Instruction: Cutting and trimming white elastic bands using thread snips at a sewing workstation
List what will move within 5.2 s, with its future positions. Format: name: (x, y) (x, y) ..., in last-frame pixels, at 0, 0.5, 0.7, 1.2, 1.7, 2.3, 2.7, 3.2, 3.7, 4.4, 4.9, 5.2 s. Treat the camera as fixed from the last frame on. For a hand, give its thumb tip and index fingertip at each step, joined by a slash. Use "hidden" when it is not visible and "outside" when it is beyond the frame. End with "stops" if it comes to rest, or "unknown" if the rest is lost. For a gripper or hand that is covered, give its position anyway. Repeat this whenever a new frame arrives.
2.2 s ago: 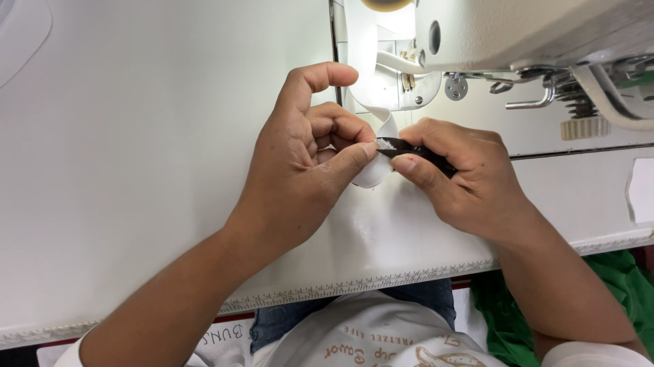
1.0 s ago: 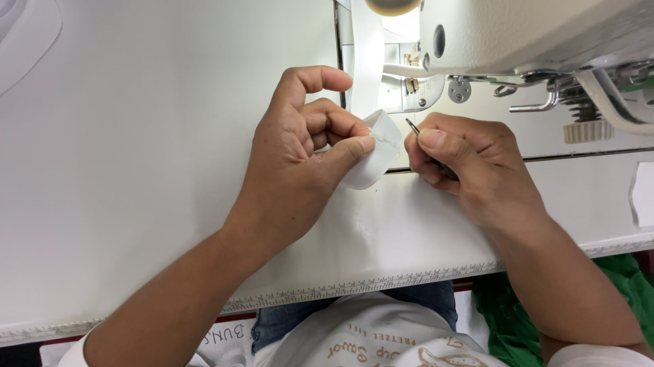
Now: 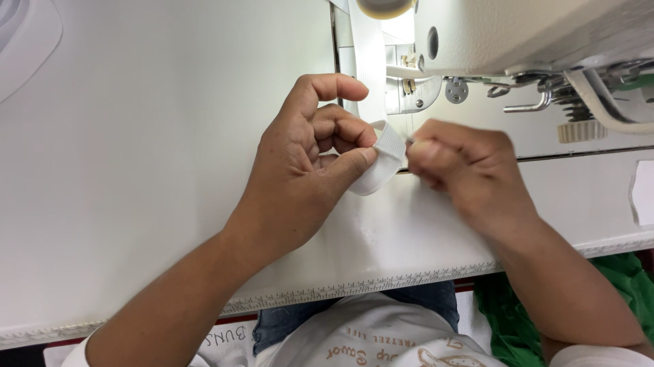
black thread snips: (417, 149) (431, 138) (435, 136) (439, 134) (433, 152) (439, 141) (429, 157) (430, 156) (429, 161) (436, 154) (426, 161) (426, 149)
long white elastic band: (380, 160) (379, 158) (381, 154) (385, 143) (379, 166) (380, 163) (379, 171) (375, 167) (375, 175) (380, 165) (379, 169) (374, 173)
left hand: (371, 152)/(365, 103) (374, 138)/(372, 124) (370, 135)/(365, 122) (388, 152)/(379, 127) (372, 176)/(387, 139) (364, 166)/(370, 134) (377, 155)/(376, 143) (365, 156)/(375, 134) (390, 158)/(376, 142) (374, 163)/(378, 131) (375, 158)/(377, 137) (362, 151)/(378, 135)
right hand: (418, 144)/(419, 174) (393, 155)/(396, 166) (400, 151)/(395, 162) (404, 144)/(403, 153) (391, 163)/(409, 178) (398, 152)/(417, 170) (387, 160)/(407, 178) (390, 158)/(407, 176) (384, 161)/(408, 179) (393, 157)/(411, 173) (384, 158)/(388, 153) (389, 153)/(392, 164)

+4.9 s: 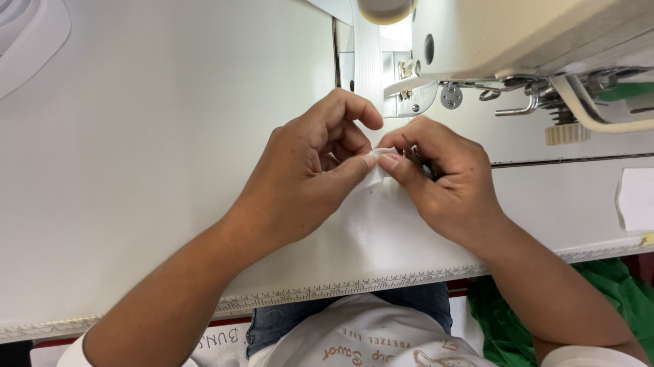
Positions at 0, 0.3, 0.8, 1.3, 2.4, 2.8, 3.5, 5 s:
black thread snips: (421, 161) (421, 151) (437, 155) (401, 220) (454, 150) (452, 165) (399, 132) (392, 129)
long white elastic band: (376, 168) (371, 172) (378, 152) (393, 135) (389, 117) (385, 159) (336, 98) (337, 114)
left hand: (372, 157)/(375, 137) (360, 150)/(376, 135) (362, 148)/(365, 152) (361, 131)/(376, 129) (350, 141)/(364, 112) (379, 180)/(377, 163) (328, 108)/(338, 87) (337, 126)/(345, 113)
right hand: (381, 158)/(385, 153) (386, 154)/(389, 164) (390, 153)/(404, 156) (403, 166)/(388, 164) (416, 134)/(411, 130) (404, 146)/(401, 148) (365, 148)/(374, 111) (366, 131)/(385, 127)

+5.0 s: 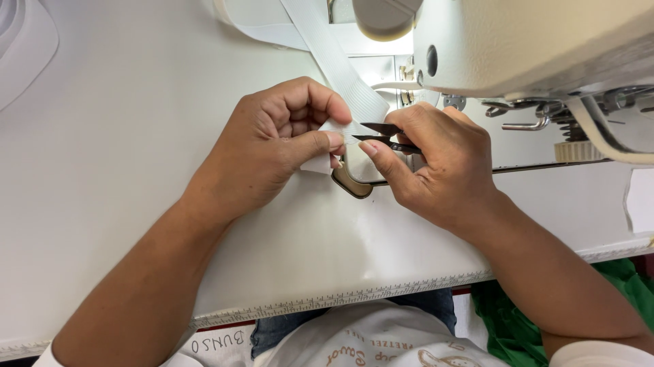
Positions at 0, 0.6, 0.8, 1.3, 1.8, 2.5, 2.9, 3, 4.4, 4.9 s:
black thread snips: (393, 139) (388, 142) (381, 146) (396, 141) (426, 184) (485, 255) (445, 230) (443, 229) (475, 210) (472, 165)
long white elastic band: (337, 126) (333, 127) (333, 127) (333, 126) (364, 178) (431, 245) (403, 206) (404, 209) (391, 221) (410, 201)
left hand: (337, 139)/(345, 124) (342, 137)/(341, 122) (341, 136)/(341, 122) (342, 138)/(343, 119) (353, 173)/(353, 186) (418, 256)/(456, 225) (399, 222)/(430, 180) (396, 223)/(431, 185) (386, 247)/(389, 179) (420, 207)/(409, 186)
right hand: (367, 142)/(386, 136) (365, 140)/(393, 143) (363, 146)/(394, 150) (365, 147)/(391, 132) (388, 167)/(384, 175) (494, 263)/(455, 272) (422, 205)/(417, 243) (417, 202)/(417, 239) (426, 186)/(428, 191) (416, 182)/(423, 185)

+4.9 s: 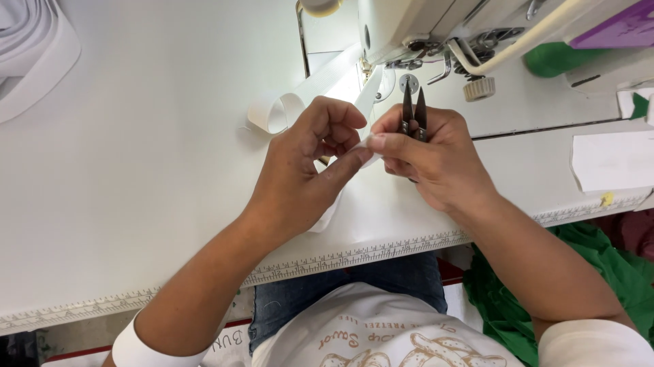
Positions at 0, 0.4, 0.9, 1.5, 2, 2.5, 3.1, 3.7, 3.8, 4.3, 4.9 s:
black thread snips: (414, 120) (427, 133) (408, 179) (380, 158) (405, 187) (382, 161) (406, 173) (400, 123) (400, 118) (397, 135) (369, 144)
long white elastic band: (366, 151) (368, 159) (364, 153) (363, 166) (368, 166) (366, 169) (355, 157) (349, 152) (350, 146) (332, 145) (326, 142)
left hand: (369, 149)/(359, 132) (365, 160)/(372, 144) (358, 145)/(365, 141) (364, 159)/(374, 148) (368, 163)/(379, 149) (367, 162)/(374, 151) (353, 145)/(360, 140) (345, 143)/(349, 140) (344, 139)/(350, 131) (337, 135)/(330, 132) (337, 143)/(328, 116)
right hand: (372, 139)/(379, 143) (385, 155)/(386, 157) (399, 156)/(378, 195) (383, 153)/(394, 187) (392, 164)/(366, 165) (386, 163)/(399, 192) (407, 155)/(391, 184) (362, 142)/(364, 146) (362, 141)/(362, 141) (365, 139)/(366, 142) (361, 150)/(363, 150)

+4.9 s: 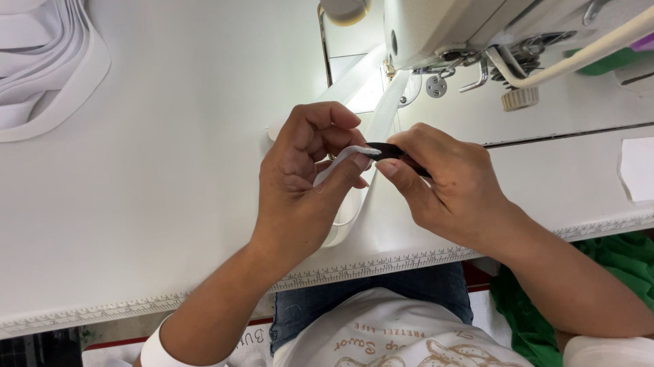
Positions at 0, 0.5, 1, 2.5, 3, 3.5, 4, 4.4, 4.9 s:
black thread snips: (394, 154) (383, 153) (395, 154) (399, 162) (383, 161) (397, 161) (393, 171) (390, 166) (402, 173)
long white elastic band: (349, 155) (356, 156) (355, 153) (358, 154) (359, 164) (357, 160) (362, 163) (357, 166) (365, 175)
left hand: (361, 156)/(352, 128) (363, 155)/(358, 125) (361, 154)/(353, 124) (363, 158)/(354, 125) (369, 164)/(361, 128) (366, 164)/(356, 129) (367, 166)/(360, 127) (370, 169)/(363, 133) (376, 179)/(375, 139)
right hand: (386, 161)/(388, 160) (396, 149)/(382, 190) (389, 162)/(390, 160) (393, 166)/(384, 179) (395, 160)/(394, 192) (390, 167)/(390, 173) (395, 159)/(384, 201) (390, 174)/(374, 188) (389, 182)/(384, 189)

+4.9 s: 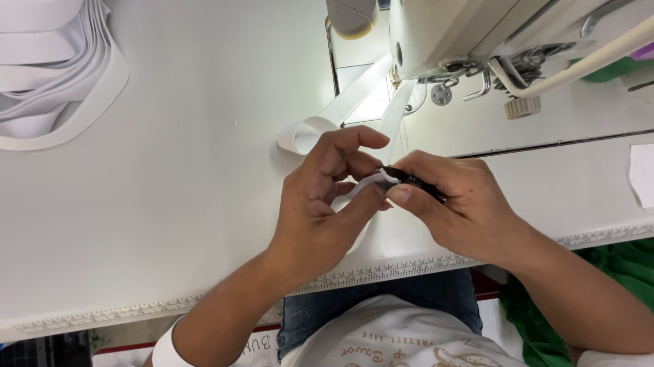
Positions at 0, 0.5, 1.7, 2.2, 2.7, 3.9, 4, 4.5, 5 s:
black thread snips: (407, 179) (413, 194) (424, 184) (412, 178) (433, 152) (496, 198) (498, 234) (487, 294) (477, 291)
long white elastic band: (370, 181) (372, 179) (369, 176) (370, 177) (366, 171) (339, 170) stops
small white elastic scrap: hidden hidden (483, 122) (483, 122) (483, 122) (458, 207) (458, 247) (446, 275) (427, 289)
left hand: (381, 186)/(379, 147) (381, 181)/(372, 142) (377, 176)/(366, 136) (384, 178)/(370, 136) (379, 173)/(357, 132) (426, 264)/(433, 236) (465, 282)/(470, 257) (444, 287)/(456, 283) (419, 285)/(421, 281)
right hand: (394, 189)/(389, 195) (411, 177)/(390, 211) (425, 168)/(395, 188) (400, 182)/(395, 190) (435, 159)/(419, 190) (470, 207)/(477, 220) (473, 247)/(478, 259) (471, 275)/(466, 283) (446, 315)/(448, 280)

